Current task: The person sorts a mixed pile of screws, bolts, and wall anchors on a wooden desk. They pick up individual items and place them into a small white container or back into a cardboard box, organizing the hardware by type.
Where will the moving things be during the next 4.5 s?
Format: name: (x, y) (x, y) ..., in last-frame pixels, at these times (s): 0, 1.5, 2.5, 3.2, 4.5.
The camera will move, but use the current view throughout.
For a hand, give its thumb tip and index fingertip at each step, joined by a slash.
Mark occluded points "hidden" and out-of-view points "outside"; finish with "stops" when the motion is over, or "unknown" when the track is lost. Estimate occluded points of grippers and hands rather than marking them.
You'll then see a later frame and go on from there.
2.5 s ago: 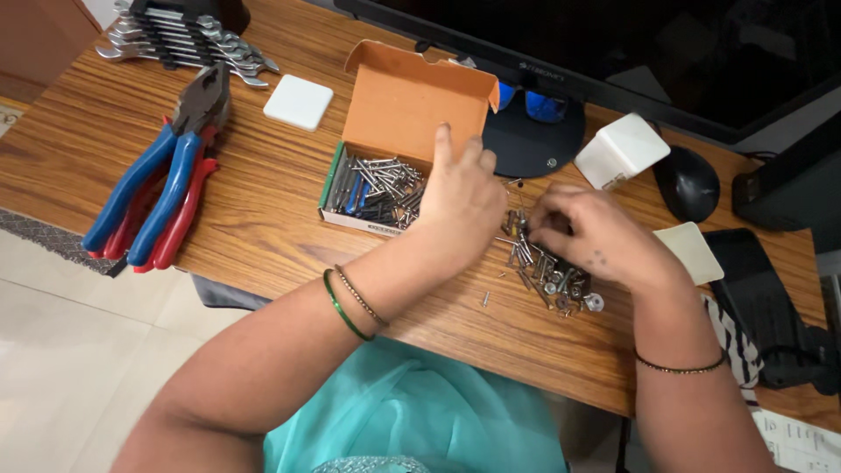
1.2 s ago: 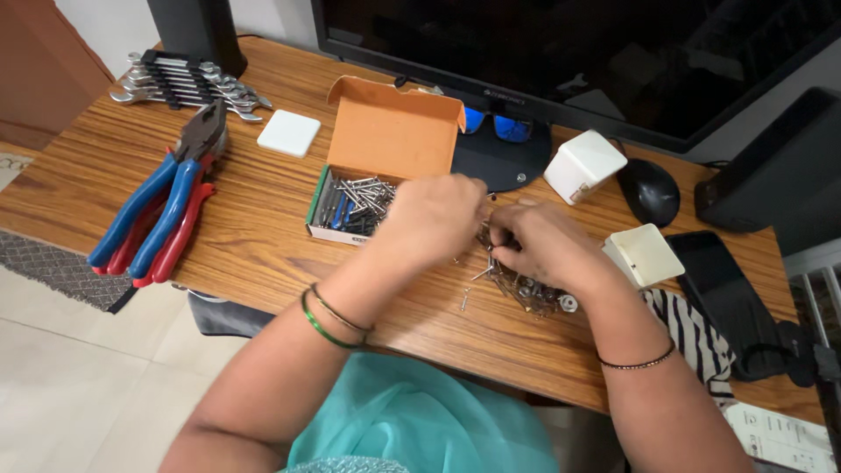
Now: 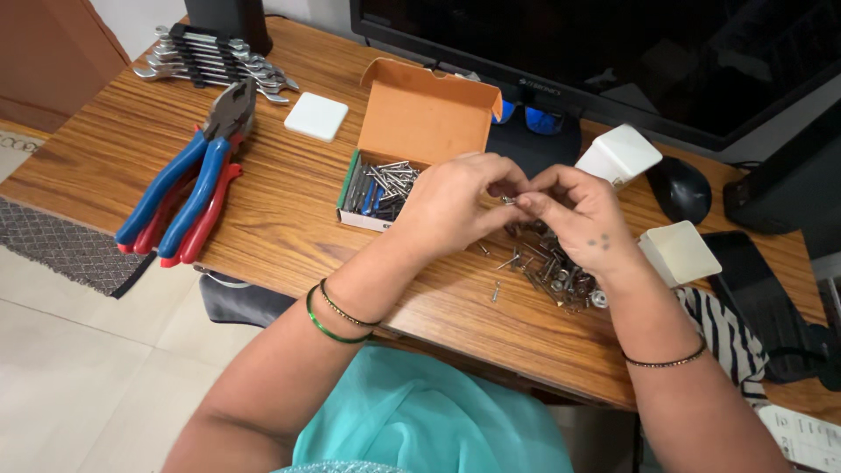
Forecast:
first bunch of steel nails: (510, 200) (508, 236) (522, 195) (505, 199) (451, 212)
left hand: (523, 212)/(516, 188) (480, 254)/(482, 249) (513, 197)/(518, 184) (501, 200)/(507, 190) (444, 213)/(448, 201)
right hand: (526, 197)/(523, 194) (520, 255)/(512, 246) (530, 211)/(519, 184) (536, 199)/(527, 172) (526, 209)/(517, 198)

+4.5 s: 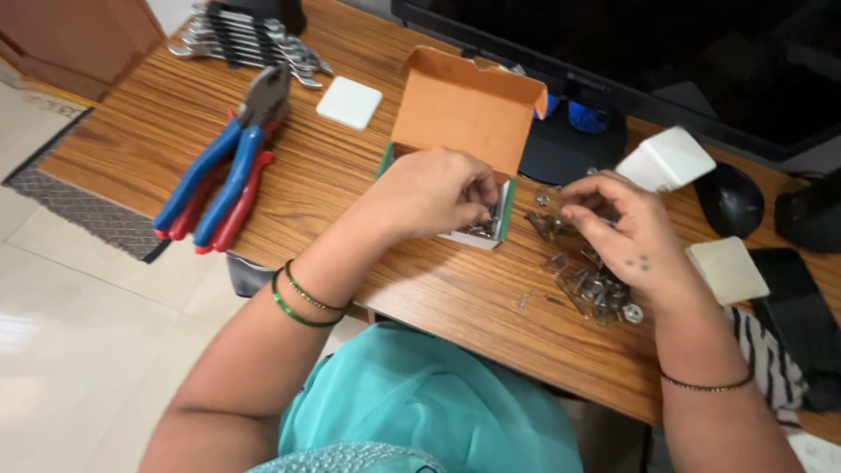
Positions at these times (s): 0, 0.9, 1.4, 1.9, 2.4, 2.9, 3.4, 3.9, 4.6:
second bunch of steel nails: hidden hidden hidden (579, 239) (597, 216) (587, 232) (588, 230) (590, 228) (582, 270)
left hand: (479, 214)/(485, 201) (546, 279)/(543, 275) (541, 273)/(540, 271) (574, 245)/(569, 234) (597, 206)/(604, 187) (603, 247)/(583, 246) (587, 268)/(574, 257) (607, 197)/(617, 235) (580, 287)/(560, 265)
right hand: (568, 216)/(559, 203) (602, 248)/(599, 241) (590, 266)/(595, 256) (589, 243)/(581, 237) (616, 208)/(604, 191) (628, 262)/(627, 250) (617, 283)/(623, 279) (613, 288)/(605, 276) (635, 270)/(625, 254)

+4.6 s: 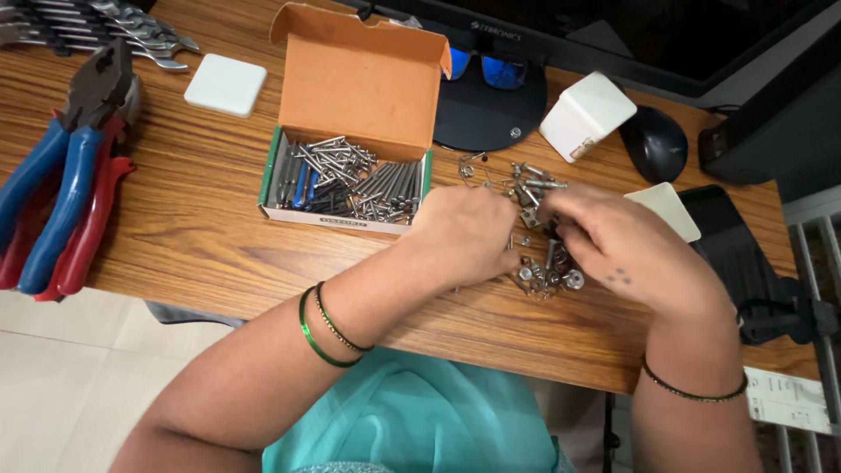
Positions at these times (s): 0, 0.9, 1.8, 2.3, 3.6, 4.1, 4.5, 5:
second bunch of steel nails: (511, 240) hidden hidden (535, 193) (397, 194) (391, 208) hidden hidden
left hand: (511, 260)/(489, 238) (534, 173)/(524, 203) (531, 243)/(510, 243) (537, 169)/(533, 188) (420, 205)/(401, 208) (390, 187)/(397, 182) (379, 198)/(385, 186) (443, 288)/(438, 280)
right hand: (563, 232)/(552, 216) (538, 247)/(552, 244) (544, 226)/(558, 216) (539, 208)/(550, 200) (502, 225)/(503, 206) (494, 226)/(497, 207) (525, 194)/(527, 182) (499, 273)/(501, 258)

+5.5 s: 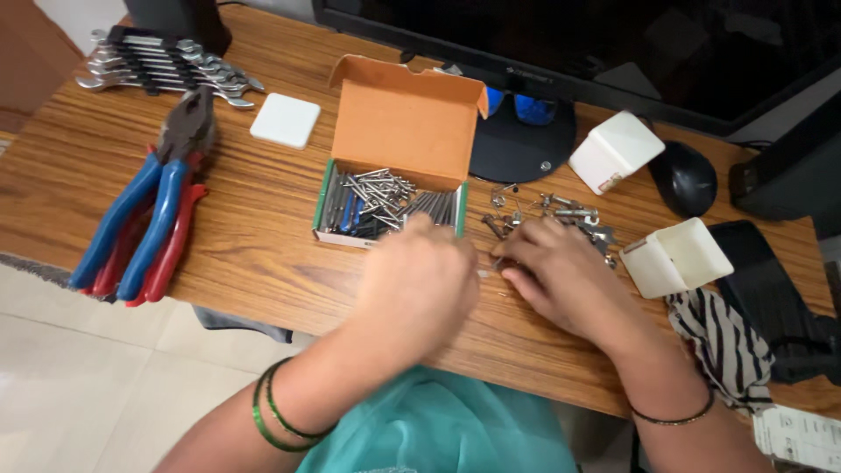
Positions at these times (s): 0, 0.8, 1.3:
left hand: (459, 270)/(451, 272) (379, 199)/(383, 167) (331, 195)/(333, 176)
right hand: (508, 275)/(504, 256) (456, 232)/(445, 213) (512, 287)/(519, 278)

